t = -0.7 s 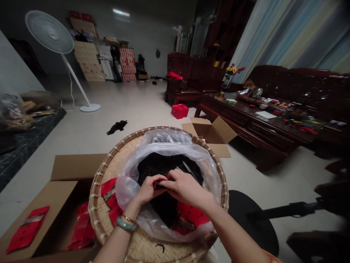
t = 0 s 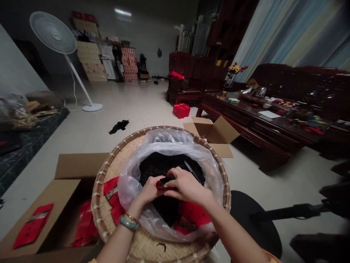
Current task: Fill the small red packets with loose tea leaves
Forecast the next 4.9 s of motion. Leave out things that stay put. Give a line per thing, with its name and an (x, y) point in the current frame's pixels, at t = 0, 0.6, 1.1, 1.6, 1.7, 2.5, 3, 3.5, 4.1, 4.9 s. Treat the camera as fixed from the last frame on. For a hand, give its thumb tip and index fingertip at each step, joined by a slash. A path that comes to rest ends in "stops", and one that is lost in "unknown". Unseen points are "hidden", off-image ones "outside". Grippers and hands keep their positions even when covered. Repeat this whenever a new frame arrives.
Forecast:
small red tea packet: (161, 186) (163, 186) (163, 185) (164, 184) (165, 184) (164, 188) (163, 188) (164, 191) (164, 195) (161, 196)
black handheld heat sealer: (192, 173) (192, 173) (192, 173) (192, 173) (192, 173) (192, 173) (188, 173) (172, 178) (168, 177) (167, 175)
left hand: (169, 191)/(168, 185) (170, 191)/(168, 186) (163, 172)/(165, 175) (162, 172)/(165, 174) (163, 173)/(165, 173) (168, 179)/(168, 178) (168, 179)/(169, 177) (170, 184)/(171, 179) (172, 186)/(171, 184) (163, 173)/(166, 175)
right hand: (165, 194)/(164, 187) (168, 189)/(168, 186) (166, 174)/(169, 162) (167, 172)/(169, 174) (166, 173)/(169, 173) (166, 174)/(168, 176) (187, 176)/(189, 164) (178, 184)/(173, 172) (172, 181)/(167, 175) (169, 180)/(165, 175)

